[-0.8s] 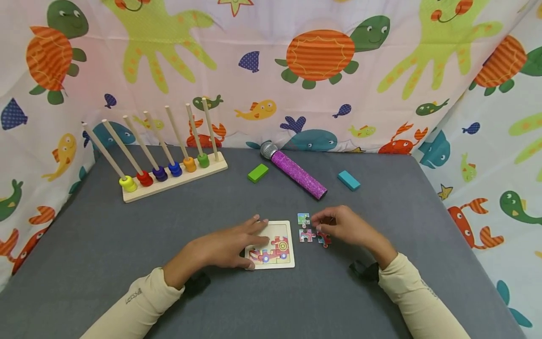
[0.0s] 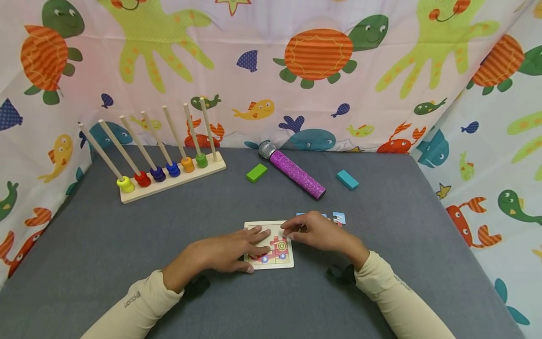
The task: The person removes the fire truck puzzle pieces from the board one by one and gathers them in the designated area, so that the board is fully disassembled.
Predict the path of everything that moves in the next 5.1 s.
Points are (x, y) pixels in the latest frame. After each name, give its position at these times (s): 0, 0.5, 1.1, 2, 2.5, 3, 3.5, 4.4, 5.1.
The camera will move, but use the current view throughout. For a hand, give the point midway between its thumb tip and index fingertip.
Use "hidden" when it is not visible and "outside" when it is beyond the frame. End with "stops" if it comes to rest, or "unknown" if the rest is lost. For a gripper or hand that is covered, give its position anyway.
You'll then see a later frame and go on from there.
red puzzle piece with yellow hose reel: (280, 245) (280, 245) (281, 244) (286, 235) (304, 233) (323, 230) (335, 231) (338, 237) (340, 238)
right hand: (288, 232) (279, 232) (277, 233) (287, 232) (303, 230) (323, 224) (334, 225) (337, 231) (315, 235)

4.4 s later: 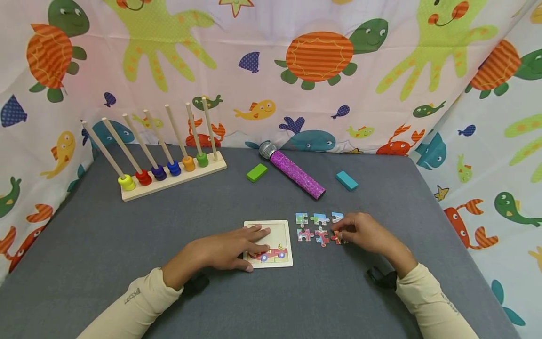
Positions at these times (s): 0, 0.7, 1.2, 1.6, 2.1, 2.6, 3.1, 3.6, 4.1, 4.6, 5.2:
corner puzzle piece with truck front: hidden (254, 255) (254, 255) (254, 255) (254, 255) (254, 255) (254, 255) (254, 255) (254, 256) (267, 252) (293, 245)
right hand: (336, 230) (314, 235) (282, 241) (269, 245) (263, 245) (261, 247) (260, 245) (256, 246) (255, 253) (266, 244) (291, 238)

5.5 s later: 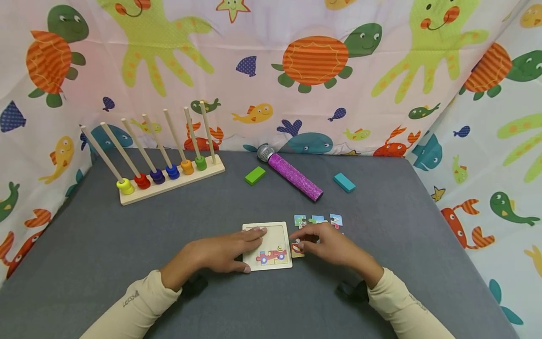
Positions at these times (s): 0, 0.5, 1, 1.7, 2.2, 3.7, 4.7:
right hand: (296, 241) (305, 250) (304, 247) (306, 240) (284, 246) (271, 251) (268, 256)

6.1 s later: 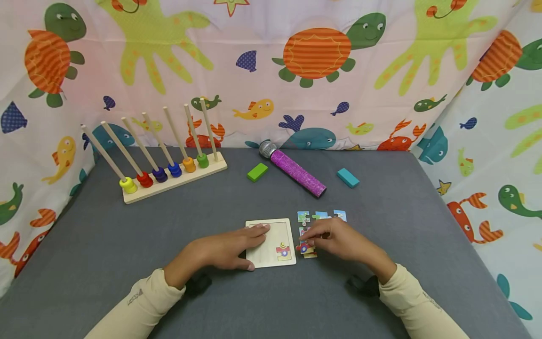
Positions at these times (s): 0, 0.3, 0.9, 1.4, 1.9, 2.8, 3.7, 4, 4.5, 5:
edge puzzle piece with truck wheel: (305, 248) (311, 247) (321, 248) (324, 252) stops
corner puzzle piece with truck wheel: (284, 252) (284, 252) (284, 252) (284, 252) (284, 252) (284, 252) (283, 253) (283, 253) (289, 245) (319, 243)
right hand: (306, 241) (314, 239) (323, 238) (325, 245) (318, 239) (286, 247) (283, 248) (284, 252) (289, 241) (318, 234)

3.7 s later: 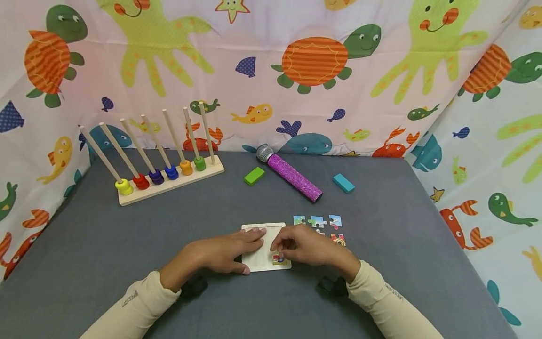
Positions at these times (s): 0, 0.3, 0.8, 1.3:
corner puzzle piece with truck wheel: (279, 257) (278, 257) (285, 249) (315, 247)
right hand: (279, 251) (279, 256) (284, 244) (314, 238)

